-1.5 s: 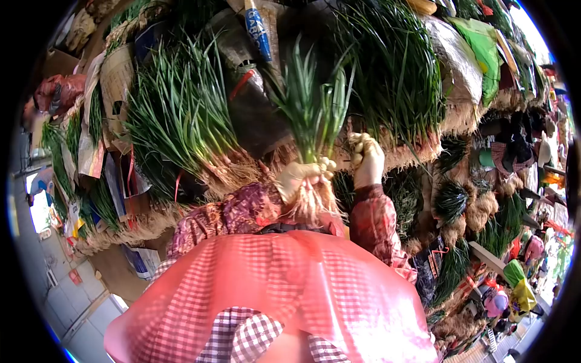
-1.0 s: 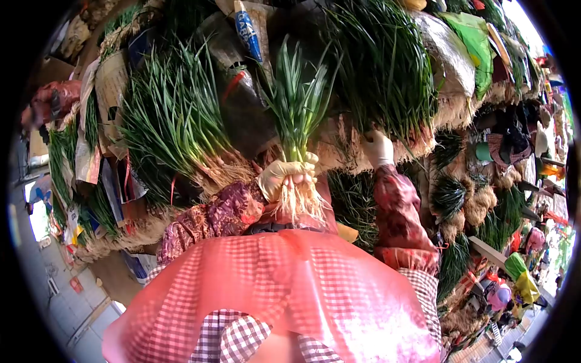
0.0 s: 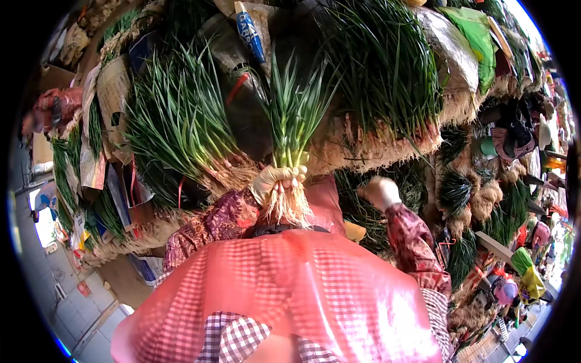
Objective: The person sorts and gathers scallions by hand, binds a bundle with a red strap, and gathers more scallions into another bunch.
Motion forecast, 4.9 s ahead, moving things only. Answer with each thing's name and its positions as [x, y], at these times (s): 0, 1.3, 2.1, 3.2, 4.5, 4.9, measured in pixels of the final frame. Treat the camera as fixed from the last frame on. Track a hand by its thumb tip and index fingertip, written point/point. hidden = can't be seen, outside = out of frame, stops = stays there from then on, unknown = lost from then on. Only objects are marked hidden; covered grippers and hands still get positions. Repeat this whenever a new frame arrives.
thick bunch of scallions: [290, 138] [296, 139] [271, 121] [293, 144] [288, 133] [287, 134]
left hand: [296, 168]/[303, 161] [298, 169]/[310, 164] [283, 166]/[295, 151] [283, 180]/[299, 180] [299, 163]/[301, 165] [294, 166]/[308, 162]
right hand: [362, 190]/[371, 190] [326, 139]/[319, 141] [385, 156]/[389, 151] [327, 151]/[322, 155] [334, 162]/[337, 162] [308, 148]/[305, 140]

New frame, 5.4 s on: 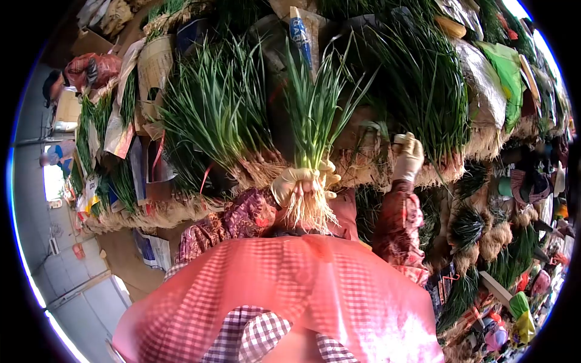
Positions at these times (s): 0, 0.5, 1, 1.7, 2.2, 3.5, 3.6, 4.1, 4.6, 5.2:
thick bunch of scallions: [310, 139] [309, 137] [318, 141] [302, 139] [294, 129] [298, 132] [298, 134] [319, 131] [297, 135] [295, 135]
left hand: [314, 176]/[330, 166] [315, 174]/[325, 168] [325, 178]/[328, 182] [310, 171]/[323, 160] [304, 160]/[312, 138] [308, 168]/[318, 154] [310, 170]/[316, 159] [332, 170]/[338, 163] [301, 168]/[314, 159] [301, 171]/[310, 164]
right hand: [410, 134]/[402, 137] [336, 143]/[332, 146] [335, 150]/[340, 154] [364, 158]/[369, 165] [395, 153]/[397, 154] [385, 131]/[391, 131] [380, 138]/[387, 132] [358, 142]/[352, 145] [370, 210]/[373, 213] [325, 143]/[326, 148]

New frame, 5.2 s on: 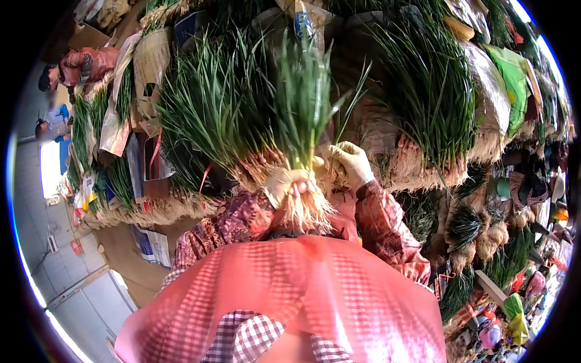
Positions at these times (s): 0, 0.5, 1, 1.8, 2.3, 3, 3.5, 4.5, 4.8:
thick bunch of scallions: [300, 138] [303, 139] [296, 133] [302, 145] [304, 137] [313, 139] [310, 147] [205, 126] [211, 139]
left hand: [306, 176]/[315, 167] [303, 175]/[316, 165] [292, 166]/[305, 158] [297, 197]/[301, 184] [288, 198]/[293, 187] [272, 188]/[271, 176] [267, 201]/[265, 179] [224, 184]/[228, 160] [239, 154]/[246, 154]
right hand: [332, 147]/[332, 152] [327, 150]/[319, 154] [304, 194]/[298, 190] [435, 148]/[443, 132] [359, 169]/[355, 152] [400, 221]/[404, 215] [400, 122]/[400, 118] [503, 138]/[504, 111] [355, 154]/[353, 147]

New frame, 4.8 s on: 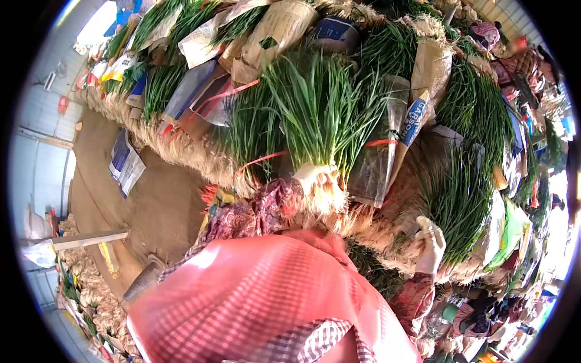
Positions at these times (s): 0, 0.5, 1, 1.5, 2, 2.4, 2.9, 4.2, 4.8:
thick bunch of scallions: [318, 136] [337, 133] [366, 141] hidden hidden hidden hidden hidden hidden
single thin scallion: hidden hidden hidden hidden [435, 239] [430, 252] [436, 242] hidden hidden
left hand: [330, 166]/[333, 170] [331, 174]/[339, 150] [360, 161]/[370, 148] [419, 265]/[424, 261] [425, 269]/[426, 258] [425, 266]/[427, 257] [408, 269]/[409, 258] [426, 256]/[424, 257] [417, 253]/[417, 249]
right hand: [428, 224]/[426, 220] [369, 306]/[374, 299] [398, 300]/[401, 296] [437, 264]/[444, 261] [428, 265]/[425, 263] [436, 266]/[432, 262] [426, 261]/[424, 260] [423, 259]/[422, 251] [415, 271]/[413, 267]

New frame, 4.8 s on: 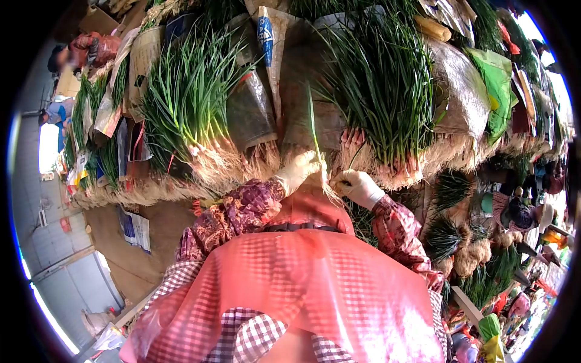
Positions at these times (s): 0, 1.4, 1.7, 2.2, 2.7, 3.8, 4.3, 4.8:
small bunch of scallions: [317, 150] [326, 156] [329, 157] [337, 145] [347, 142] [303, 129] [332, 149] [328, 139]
left hand: [321, 165]/[324, 160] [337, 163]/[343, 166] [344, 165]/[349, 159] [341, 164]/[346, 158] [335, 165]/[342, 173] [311, 152]/[322, 157] [347, 174]/[352, 170] [329, 170]/[338, 169]
right hand: [335, 188]/[336, 182] [374, 162]/[377, 159] [370, 162]/[368, 161] [349, 153]/[353, 154] [347, 153]/[339, 151] [372, 211]/[379, 202] [350, 162]/[351, 165] [374, 193]/[368, 193]

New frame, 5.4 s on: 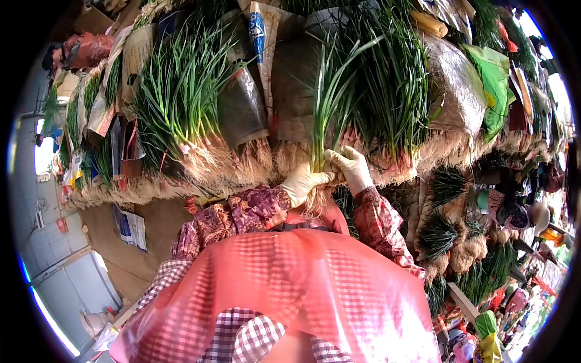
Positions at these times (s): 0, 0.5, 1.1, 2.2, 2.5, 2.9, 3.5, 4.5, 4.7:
small bunch of scallions: [320, 141] [308, 145] [317, 142] [297, 139] [319, 145] [321, 147] [312, 148] [318, 145] [322, 147]
left hand: [333, 173]/[334, 168] [315, 173]/[317, 167] [329, 171]/[331, 164] [301, 170]/[305, 171] [330, 173]/[332, 172] [329, 179]/[330, 173] [315, 183]/[319, 175] [330, 173]/[333, 170] [336, 176]/[338, 172]
right hand: [330, 154]/[331, 158] [347, 177]/[343, 182] [362, 162]/[367, 153] [360, 202]/[365, 200] [370, 154]/[375, 155] [350, 158]/[346, 156] [362, 183]/[363, 187] [377, 149]/[384, 151] [379, 148]/[385, 151]

